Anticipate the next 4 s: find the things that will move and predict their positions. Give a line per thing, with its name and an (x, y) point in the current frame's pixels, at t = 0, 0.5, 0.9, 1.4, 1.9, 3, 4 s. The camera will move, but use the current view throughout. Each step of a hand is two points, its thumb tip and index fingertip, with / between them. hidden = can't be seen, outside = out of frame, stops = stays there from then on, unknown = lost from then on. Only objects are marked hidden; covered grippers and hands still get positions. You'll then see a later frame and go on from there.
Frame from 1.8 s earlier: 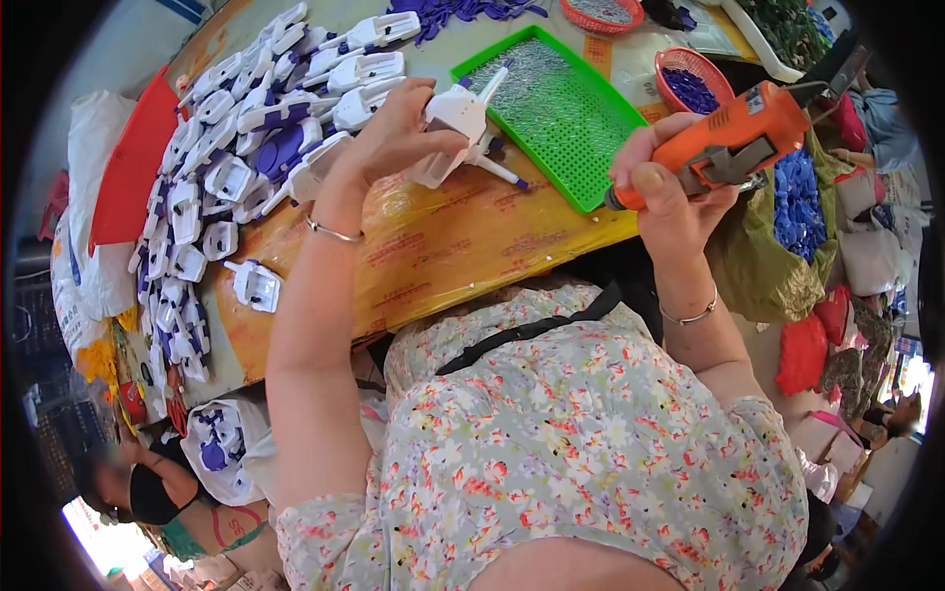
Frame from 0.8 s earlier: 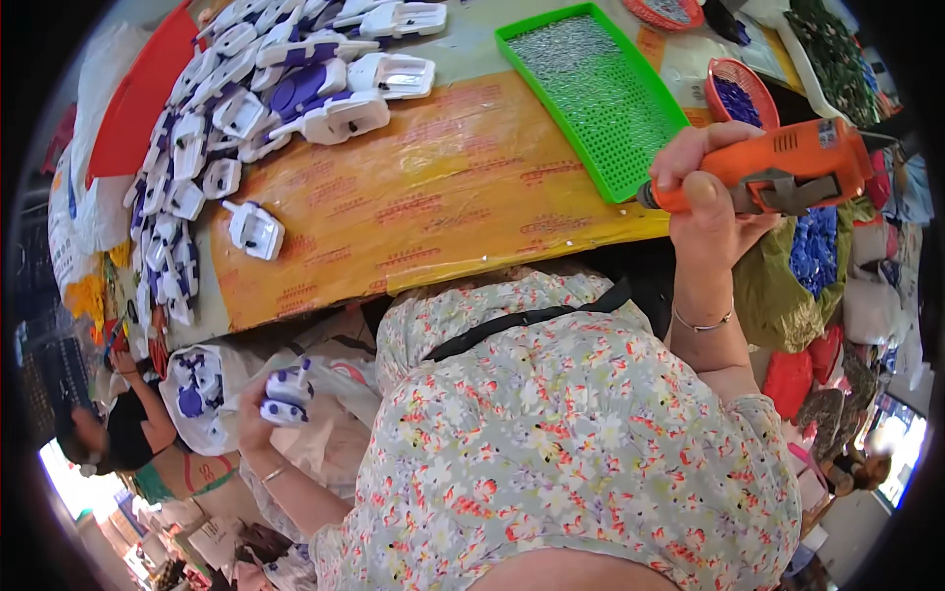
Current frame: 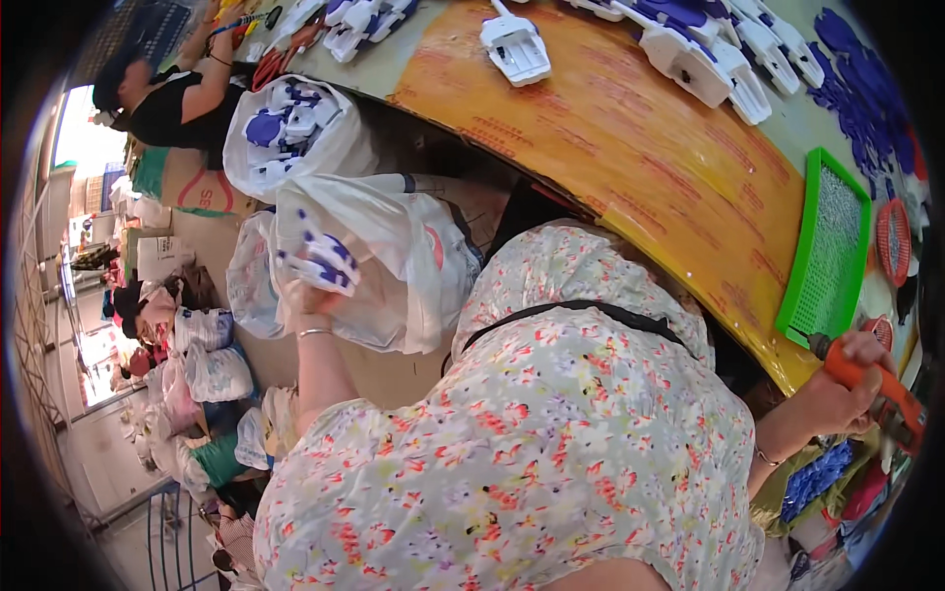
orange electric screwdriver: (879, 392) (877, 390) (878, 374) (874, 359) (862, 434) (851, 455) (858, 447)
large white woven sack: (376, 263) (378, 257) (382, 195) (383, 198) (436, 159) stops
left hand: (309, 255)/(331, 239) (434, 255)/(438, 224) (511, 166)/(519, 163) (492, 255)/(477, 255) (747, 277)/(764, 268) (856, 223)/(850, 216) (827, 245)/(821, 226)
right hand: (866, 380)/(873, 356) (867, 373)/(876, 351) (870, 351)/(877, 333) (867, 343)/(877, 322) (825, 380)/(855, 375) (802, 397)/(839, 398) (831, 403)/(848, 384)

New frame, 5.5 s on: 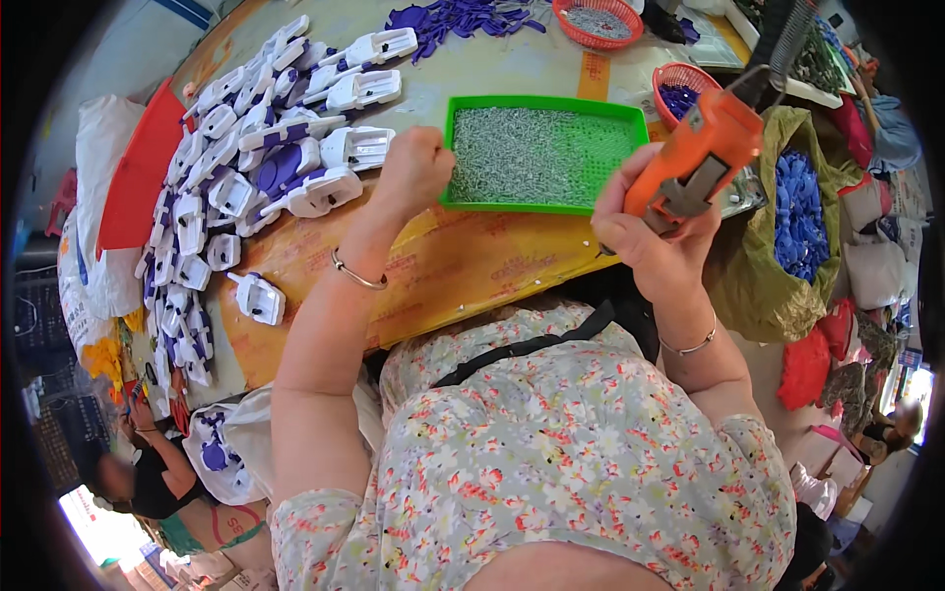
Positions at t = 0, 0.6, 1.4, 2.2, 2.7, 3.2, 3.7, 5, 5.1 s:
orange electric screwdriver: (697, 160) (623, 67) stops
green perforated screw tray: (543, 154) (572, 158) stops
left hand: (435, 147)/(426, 153) (472, 161)/(477, 152) (481, 162)/(482, 164) (472, 147)/(482, 159) (480, 154)/(482, 159) (476, 156)/(481, 158) (476, 153)/(481, 155) stops
right hand: (585, 229)/(624, 167) (494, 187)/(484, 163) (511, 187)/(513, 158) (504, 163)/(505, 129) (583, 172)/(588, 161) (499, 173)/(490, 150) (577, 162)/(581, 153) (552, 207)/(546, 196) (583, 180)/(580, 166)

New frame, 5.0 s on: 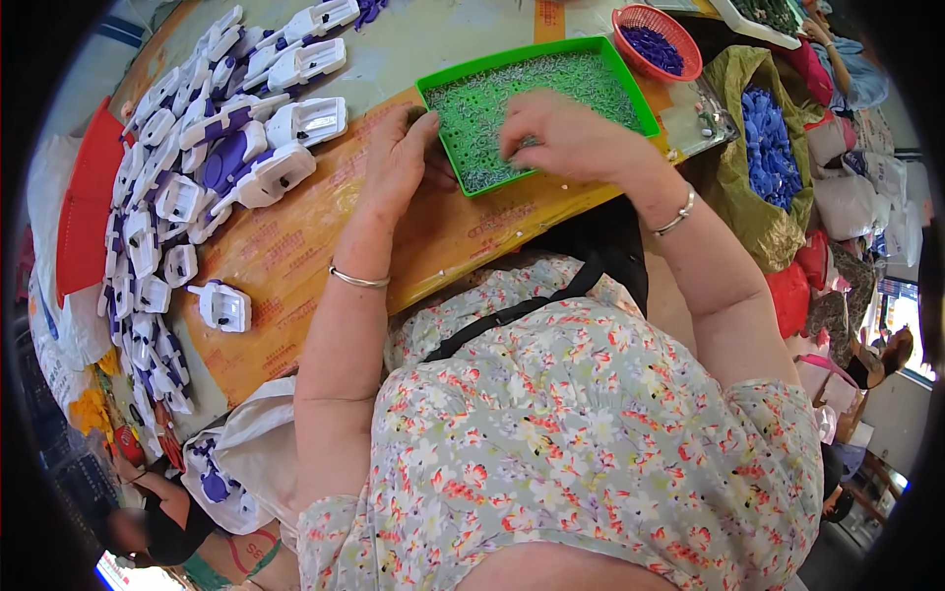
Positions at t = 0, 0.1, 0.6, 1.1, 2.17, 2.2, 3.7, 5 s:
green perforated screw tray: (536, 114) (534, 114) (494, 126) (478, 131) (501, 116) (501, 115) (510, 114) (474, 134)
left hand: (437, 114)/(445, 113) (432, 116)/(442, 112) (346, 104)/(351, 124) (347, 101)/(349, 131) (391, 112)/(383, 101) (392, 111)/(384, 99) (388, 114)/(384, 103) (346, 114)/(328, 113)
right hand: (520, 159)/(512, 149) (549, 128)/(544, 114) (589, 99)/(596, 110) (586, 88)/(593, 92) (521, 135)/(522, 118) (538, 120)/(541, 103) (465, 177)/(461, 163) (574, 81)/(580, 89)

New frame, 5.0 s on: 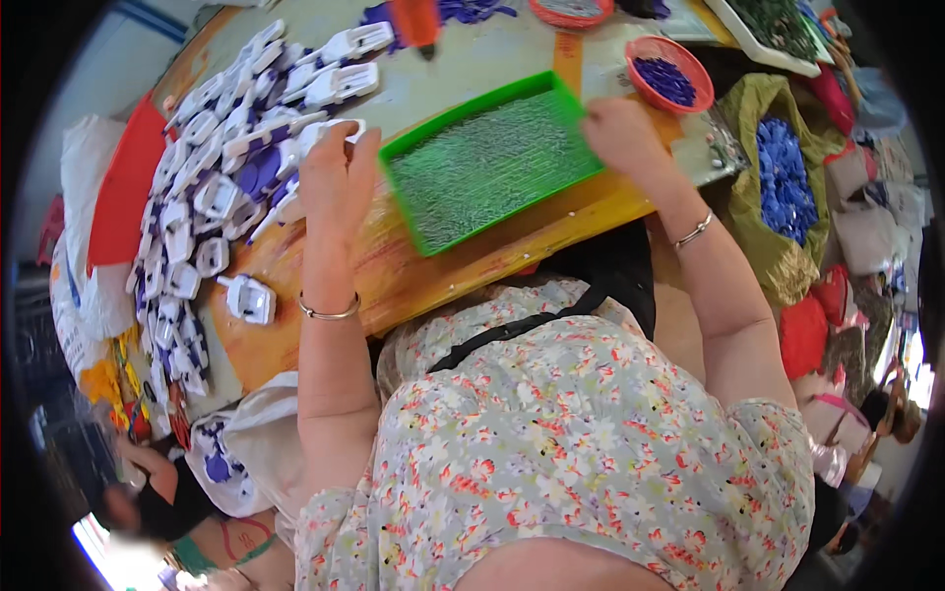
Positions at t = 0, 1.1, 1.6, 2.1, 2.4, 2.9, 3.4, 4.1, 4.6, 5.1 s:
orange electric screwdriver: (416, 21) (416, 21) (416, 21) (416, 21) (416, 21) (416, 21) (591, 70) (626, 56) (641, 61) (627, 63)
green perforated screw tray: (492, 161) (421, 158) (370, 154) (460, 166) (509, 148) (508, 144) (508, 144) (508, 144) (524, 134) (524, 140)
white and purple plastic handle: (250, 298) (250, 298) (250, 298) (250, 298) (250, 298) (250, 298) (250, 298) (339, 216) stops
white and purple plastic handle: (261, 168) (261, 168) (261, 168) (261, 168) (261, 168) (261, 168) (261, 168) (389, 114) stops
left hand: (376, 136)/(360, 132) (314, 181)/(327, 182) (265, 169)/(278, 178) (380, 235)/(372, 208) (473, 249)/(477, 224) (434, 248)/(417, 232) (212, 250)/(192, 256) (317, 179)/(288, 175) (533, 234)/(519, 187) (487, 202)/(494, 163)
right hand: (591, 113)/(598, 121) (529, 140)/(540, 148) (489, 139)/(495, 147) (503, 82)/(505, 82) (486, 61)/(482, 59) outside/(540, 4) (677, 116)/(521, 105) (588, 147)/(563, 85) (605, 135)/(581, 77) (564, 126)/(560, 95)

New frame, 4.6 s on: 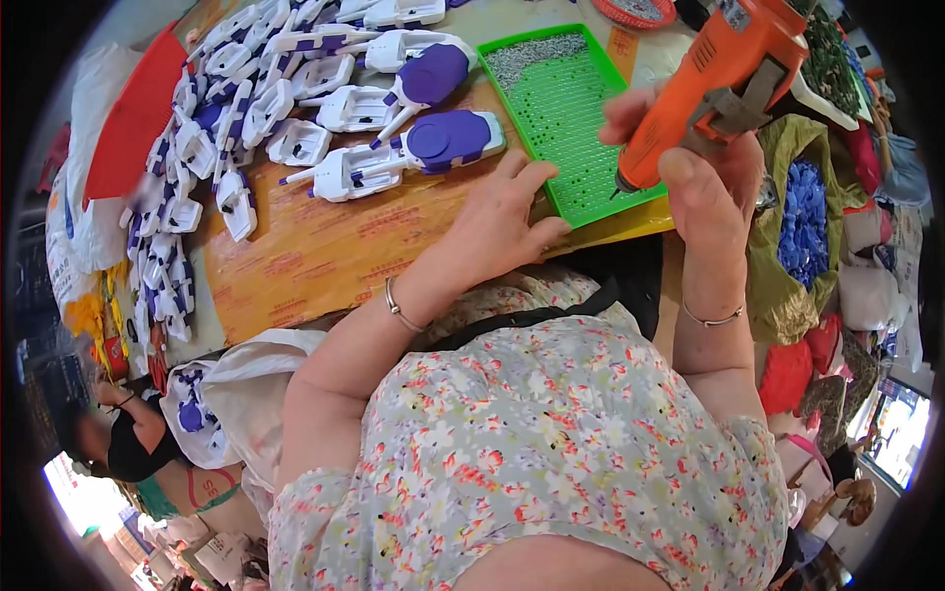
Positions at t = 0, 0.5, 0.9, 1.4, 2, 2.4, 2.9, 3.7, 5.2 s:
orange electric screwdriver: (716, 81) (696, 77) (701, 85) (670, 85) (661, 72) (657, 72) (645, 73) (591, 74) (659, 75)
white and purple plastic handle: (447, 139) (447, 139) (462, 122) (475, 135) (497, 197) (500, 202) (500, 198) (503, 197) (504, 192)
left hand: (557, 224)/(553, 173) (516, 182)/(532, 144) (503, 120)/(498, 84) (450, 171)/(461, 122) (478, 236)/(476, 172) (477, 242)/(483, 179) (479, 239)/(480, 177) (493, 236)/(494, 176) (489, 230)/(500, 201)
right hand: (673, 147)/(655, 81) (626, 125)/(628, 92) (644, 127)/(647, 66) (614, 105)/(626, 71) (584, 85)/(605, 66) (585, 75)/(601, 65) (583, 75)/(604, 61) (506, 129)/(525, 93) (598, 66)/(624, 55)

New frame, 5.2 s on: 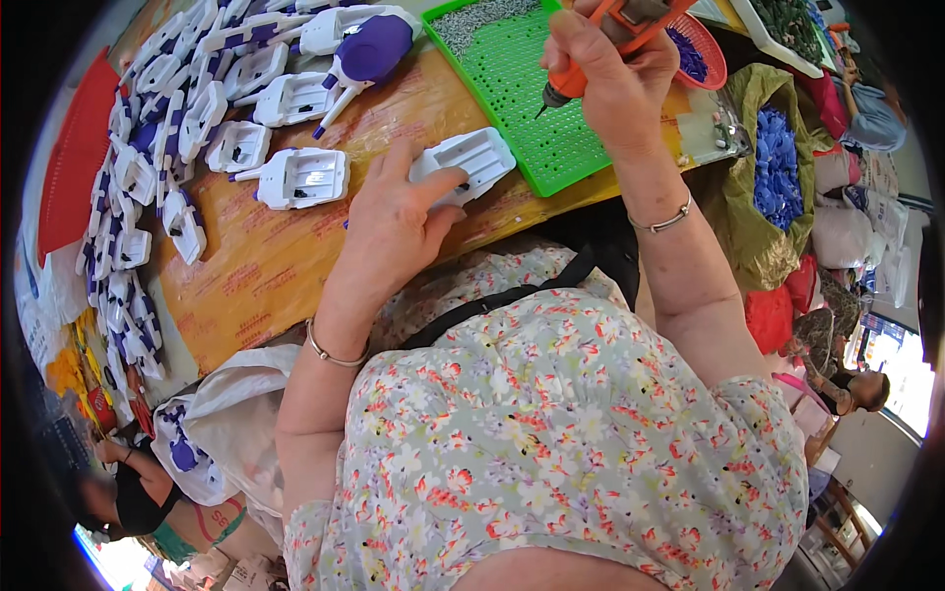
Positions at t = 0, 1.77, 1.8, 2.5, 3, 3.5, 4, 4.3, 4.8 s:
orange electric screwdriver: (620, 27) (606, 38) (607, 38) (599, 42) (613, 41) (700, 70) (714, 103) (695, 105) (666, 75)
left hand: (450, 209)/(459, 176) (446, 211)/(453, 173) (446, 211)/(453, 172) (448, 212)/(454, 172) (447, 212)/(453, 172) (493, 204)/(476, 170) (501, 201)/(496, 197) (497, 202)/(495, 195) (461, 208)/(466, 161)
right hand: (557, 19)/(584, 5) (543, 27)/(576, 18) (543, 24)/(575, 15) (562, 19)/(588, 34) (553, 20)/(583, 30) (588, 13)/outside (755, 85)/(640, 10) (644, 79)/(632, 24) (656, 105)/(611, 57)

